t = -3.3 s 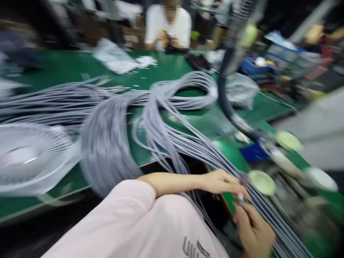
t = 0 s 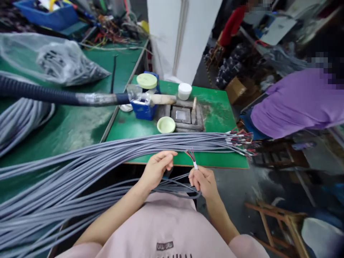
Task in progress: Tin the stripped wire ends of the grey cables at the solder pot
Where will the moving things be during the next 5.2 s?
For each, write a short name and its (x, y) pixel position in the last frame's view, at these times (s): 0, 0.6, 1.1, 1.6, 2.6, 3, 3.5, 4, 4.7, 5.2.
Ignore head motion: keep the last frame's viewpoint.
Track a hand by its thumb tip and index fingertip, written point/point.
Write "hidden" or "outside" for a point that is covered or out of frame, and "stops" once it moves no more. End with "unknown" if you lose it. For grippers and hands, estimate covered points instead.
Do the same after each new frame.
grey cable with stripped wire ends: (196, 168) (184, 169) (181, 168) (180, 167) (176, 164) (178, 162) (183, 182) (181, 172) (188, 157) (193, 155)
left hand: (172, 154)/(175, 154) (176, 159)/(177, 159) (173, 157)/(172, 157) (175, 158)/(173, 159) (173, 154)/(169, 158) (172, 157)/(171, 159) (176, 161)/(174, 164) (169, 152)/(169, 153) (165, 157)/(166, 157) (164, 157)/(166, 157)
right hand: (195, 170)/(191, 179) (181, 169)/(179, 179) (179, 170)/(176, 179) (179, 169)/(176, 179) (175, 167)/(172, 176) (177, 164)/(170, 166) (178, 162)/(174, 161) (169, 145)/(170, 150) (166, 125)/(171, 130) (177, 115)/(184, 120)

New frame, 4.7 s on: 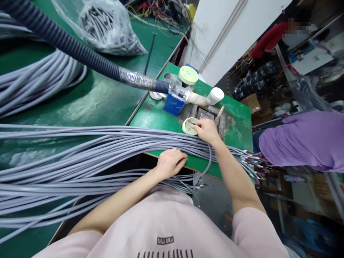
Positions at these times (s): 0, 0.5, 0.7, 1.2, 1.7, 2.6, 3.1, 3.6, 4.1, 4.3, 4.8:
grey cable with stripped wire ends: (208, 165) (214, 165) (214, 163) (211, 162) (214, 161) (209, 167) (211, 164) (209, 164) (214, 168) (202, 175) (200, 161)
left hand: (186, 159)/(187, 159) (186, 158)/(186, 159) (187, 158)/(186, 159) (186, 159)/(186, 159) (186, 158)/(187, 159) (187, 158)/(187, 159) (187, 158)/(187, 159) (186, 158)/(187, 159) (188, 155)/(188, 154) (196, 159)/(194, 151) (197, 162)/(200, 160)
right hand: (193, 126)/(196, 132) (208, 120)/(214, 127) (215, 118)/(219, 124) (211, 119)/(213, 123) (213, 118)/(218, 123) (195, 125)/(197, 130) (213, 119)/(215, 124) (211, 119)/(211, 123) (208, 138)/(209, 145) (197, 152)/(196, 158) (200, 164)/(200, 154)

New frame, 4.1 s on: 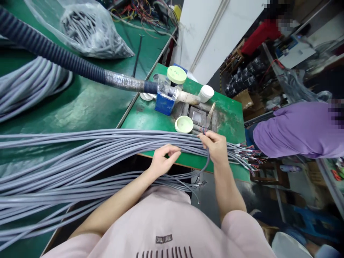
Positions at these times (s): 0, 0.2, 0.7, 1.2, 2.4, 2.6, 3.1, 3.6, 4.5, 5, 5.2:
grey cable with stripped wire ends: (207, 163) (195, 171) (193, 157) (193, 175) (191, 184) (192, 185) (190, 180) (192, 179) (189, 179) (221, 166) (212, 164)
left hand: (181, 152)/(181, 152) (188, 155)/(187, 148) (190, 158)/(192, 156) (196, 165)/(195, 165) (195, 173)/(192, 176) (195, 173)/(190, 177) (192, 166)/(189, 169) (192, 168)/(190, 172) (185, 155)/(187, 155) (179, 164)/(180, 156) (177, 162)/(178, 155)
right hand: (199, 134)/(200, 141) (189, 149)/(188, 155) (192, 160)/(192, 150) (195, 164)/(192, 159) (210, 153)/(207, 157) (191, 161)/(191, 167) (196, 159)/(191, 159) (194, 157)/(195, 153) (189, 170)/(180, 169) (206, 121)/(201, 117) (196, 117)/(192, 116)

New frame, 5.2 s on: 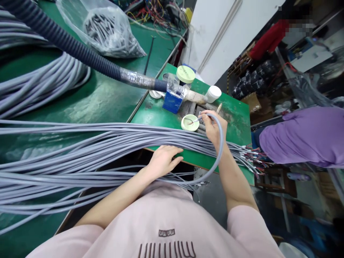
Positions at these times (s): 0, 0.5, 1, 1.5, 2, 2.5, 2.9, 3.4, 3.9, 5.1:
grey cable with stripped wire ends: (217, 162) (211, 159) (222, 155) (209, 147) (216, 148) (197, 161) (205, 188) (207, 192) (205, 186) (202, 173)
left hand: (182, 158)/(184, 152) (181, 158)/(184, 152) (182, 158)/(184, 152) (182, 157)/(183, 152) (181, 156)/(183, 151) (198, 157)/(200, 162) (201, 162)/(200, 173) (202, 167)/(199, 177) (202, 164)/(197, 175) (201, 157)/(196, 155)
right hand: (203, 115)/(199, 114) (198, 115)/(195, 115) (222, 107)/(218, 107) (218, 105)/(214, 107) (220, 108)/(216, 108) (199, 173)/(196, 168) (201, 180)/(199, 178) (200, 188)/(202, 181) (204, 177)/(201, 172) (201, 174)/(195, 178)

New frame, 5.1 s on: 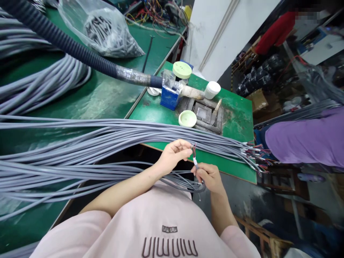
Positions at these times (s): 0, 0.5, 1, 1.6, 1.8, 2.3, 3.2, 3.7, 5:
grey cable with stripped wire ends: (197, 167) (201, 176) (201, 174) (201, 170) (203, 167) (213, 154) (211, 150) (216, 150) (218, 168)
left hand: (194, 151)/(190, 149) (195, 149)/(189, 150) (192, 148)/(188, 149) (195, 146)/(191, 148) (199, 147)/(196, 148) (185, 144)/(186, 145) stops
right hand: (196, 169)/(191, 173) (191, 156)/(191, 150) (193, 147)/(191, 149) (196, 140)/(196, 145) (200, 135)/(199, 140) (212, 112)/(211, 116) (206, 112)/(206, 113) (212, 110)/(215, 114) (212, 134)/(205, 141)

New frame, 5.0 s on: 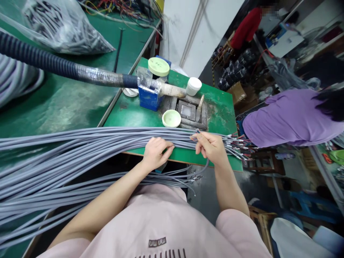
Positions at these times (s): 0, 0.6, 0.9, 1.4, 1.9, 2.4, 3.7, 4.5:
grey cable with stripped wire ends: (206, 166) (198, 189) hidden hidden hidden hidden hidden hidden
grey cable with stripped wire ends: hidden hidden (182, 147) (181, 150) (217, 162) (180, 170) (187, 172) (190, 175)
left hand: (173, 147)/(172, 148) (182, 157)/(183, 156) (172, 153)/(174, 150) (170, 151)/(172, 150) (180, 168)/(182, 161) (179, 158)/(176, 165) (182, 163)/(180, 163) (179, 152)/(175, 155)
right hand: (196, 134)/(190, 141) (234, 176)/(237, 175) (201, 173)/(197, 172) (199, 157)/(196, 149) (208, 168)/(202, 164) (181, 186)/(178, 185) (177, 170)/(181, 160) (183, 146)/(184, 154)

